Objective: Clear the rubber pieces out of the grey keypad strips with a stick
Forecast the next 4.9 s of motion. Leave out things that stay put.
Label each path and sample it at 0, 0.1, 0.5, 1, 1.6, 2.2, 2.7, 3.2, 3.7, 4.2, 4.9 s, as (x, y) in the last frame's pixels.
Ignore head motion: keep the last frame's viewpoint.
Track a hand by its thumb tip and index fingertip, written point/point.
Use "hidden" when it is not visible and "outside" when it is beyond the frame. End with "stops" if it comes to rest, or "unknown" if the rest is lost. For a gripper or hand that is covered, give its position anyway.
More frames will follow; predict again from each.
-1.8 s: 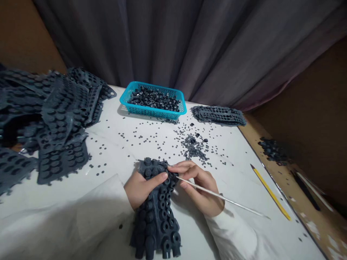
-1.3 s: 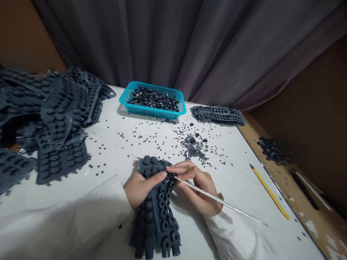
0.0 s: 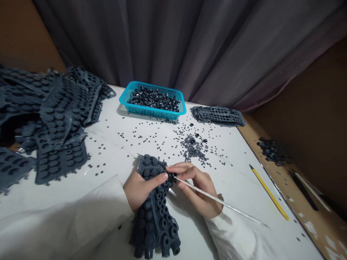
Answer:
long thin white stick: (221, 201) (221, 201) (222, 202) (218, 209) (224, 196) (227, 194) (227, 195) (222, 178) (221, 183) (222, 189) (221, 188)
left hand: (168, 171)/(166, 167) (168, 171)/(165, 168) (168, 172)/(167, 169) (168, 172)/(168, 167) (169, 173)/(169, 167) (168, 175)/(164, 166) (166, 178)/(163, 171) (169, 188)/(170, 172) (163, 168)/(163, 155) (163, 165)/(162, 161) (161, 160)/(162, 157)
right hand: (180, 181)/(180, 184) (181, 181)/(182, 184) (181, 182)/(180, 184) (181, 185)/(178, 184) (187, 177)/(187, 178) (193, 167)/(192, 166) (193, 171)/(192, 170) (203, 166)/(201, 169) (194, 172)/(192, 173) (189, 173)/(189, 175) (186, 171)/(186, 172)

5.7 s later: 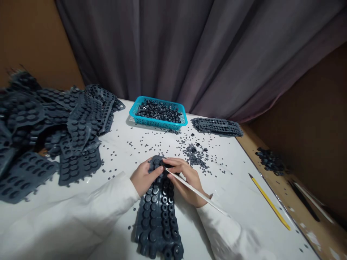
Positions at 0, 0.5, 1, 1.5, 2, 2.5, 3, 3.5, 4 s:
long thin white stick: (199, 194) (200, 199) (196, 208) (202, 208) (198, 201) (199, 202) (198, 205) (199, 199) (202, 199)
left hand: (166, 165)/(166, 161) (167, 168)/(167, 167) (167, 168)/(166, 169) (163, 167)/(165, 163) (167, 171)/(160, 156) (164, 167)/(158, 151) (163, 168)/(159, 153) (164, 167)/(160, 151) (165, 171)/(162, 153)
right hand: (170, 175)/(168, 174) (173, 178)/(171, 177) (175, 175)/(170, 171) (177, 178)/(175, 178) (171, 179)/(171, 178) (173, 181)/(172, 178) (171, 180)/(169, 179) (177, 174)/(175, 169) (175, 178)/(174, 176)

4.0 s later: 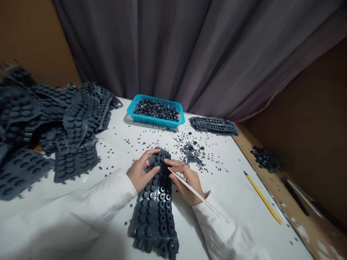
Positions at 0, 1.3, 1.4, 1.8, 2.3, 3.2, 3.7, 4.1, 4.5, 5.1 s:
long thin white stick: (197, 195) (195, 196) (196, 195) (196, 195) (197, 191) (204, 192) (200, 191) (198, 192) (197, 198) (196, 197)
left hand: (162, 168)/(159, 151) (160, 166)/(160, 160) (160, 167)/(161, 161) (160, 167)/(160, 161) (161, 167)/(161, 160) (161, 169)/(162, 163) (161, 168)/(161, 167) (162, 169)/(162, 170) stops
right hand: (171, 175)/(170, 173) (169, 178)/(168, 175) (169, 177)/(168, 175) (170, 178)/(168, 176) (177, 166)/(175, 164) (174, 177)/(172, 176) (172, 176)/(170, 176) (171, 177)/(169, 176) (169, 181)/(167, 178) (169, 179)/(165, 178)

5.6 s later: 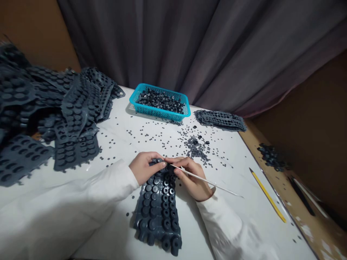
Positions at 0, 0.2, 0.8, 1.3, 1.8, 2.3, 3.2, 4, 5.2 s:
long thin white stick: (206, 181) (206, 178) (204, 191) (208, 187) (211, 189) (211, 187) (209, 181) (208, 176) (201, 199)
left hand: (166, 163)/(165, 165) (166, 164)/(165, 165) (166, 163)/(165, 165) (166, 162)/(165, 163) (167, 163)/(167, 157) (166, 162)/(167, 160) (166, 163)/(165, 163) stops
right hand: (176, 170)/(175, 169) (176, 168)/(175, 168) (174, 173)/(171, 172) (180, 166)/(178, 163) (179, 170)/(178, 168) (179, 170)/(178, 170) (179, 169)/(177, 169) (179, 167)/(178, 168) (172, 173)/(167, 173)

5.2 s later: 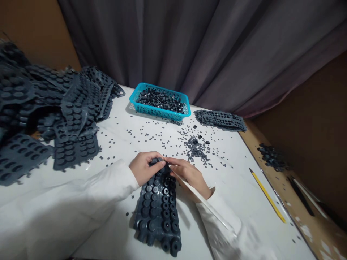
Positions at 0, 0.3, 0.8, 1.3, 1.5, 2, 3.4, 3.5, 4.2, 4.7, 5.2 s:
grey rubber keypad strip: (158, 199) (158, 200) (159, 198) (162, 167) (165, 172) (162, 166) (161, 167) stops
long thin white stick: (201, 199) (199, 201) (215, 181) (220, 180) (218, 191) outside (203, 241) (200, 241) (212, 229) (206, 244) (193, 243)
left hand: (165, 162)/(165, 164) (166, 162)/(166, 164) (165, 160)/(168, 153) (164, 126)/(166, 115) (161, 167)/(162, 160) (146, 244)/(164, 226) (140, 246)/(166, 227) (141, 246)/(166, 228) (142, 247)/(167, 228) stops
right hand: (172, 173)/(167, 173) (171, 173)/(166, 171) (188, 159)/(186, 157) (195, 155)/(193, 156) (185, 172)/(183, 173) (170, 233)/(166, 228) (167, 221)/(166, 214) (165, 220)/(165, 214) (178, 202)/(176, 198) (171, 226)/(169, 221) (161, 207)/(161, 204)

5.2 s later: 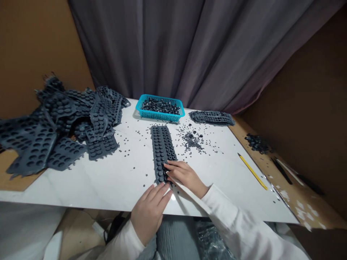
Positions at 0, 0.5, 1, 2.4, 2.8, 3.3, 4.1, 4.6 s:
long thin white stick: (192, 196) (193, 191) (193, 183) (191, 190) (193, 176) (188, 179) (185, 165) (185, 162)
right hand: (168, 177)/(168, 176) (170, 177)/(169, 176) (176, 162)/(173, 160) (168, 171)/(167, 170) (174, 158)/(171, 157) (167, 165)/(166, 164) (167, 160)/(166, 159) (170, 150)/(168, 150)

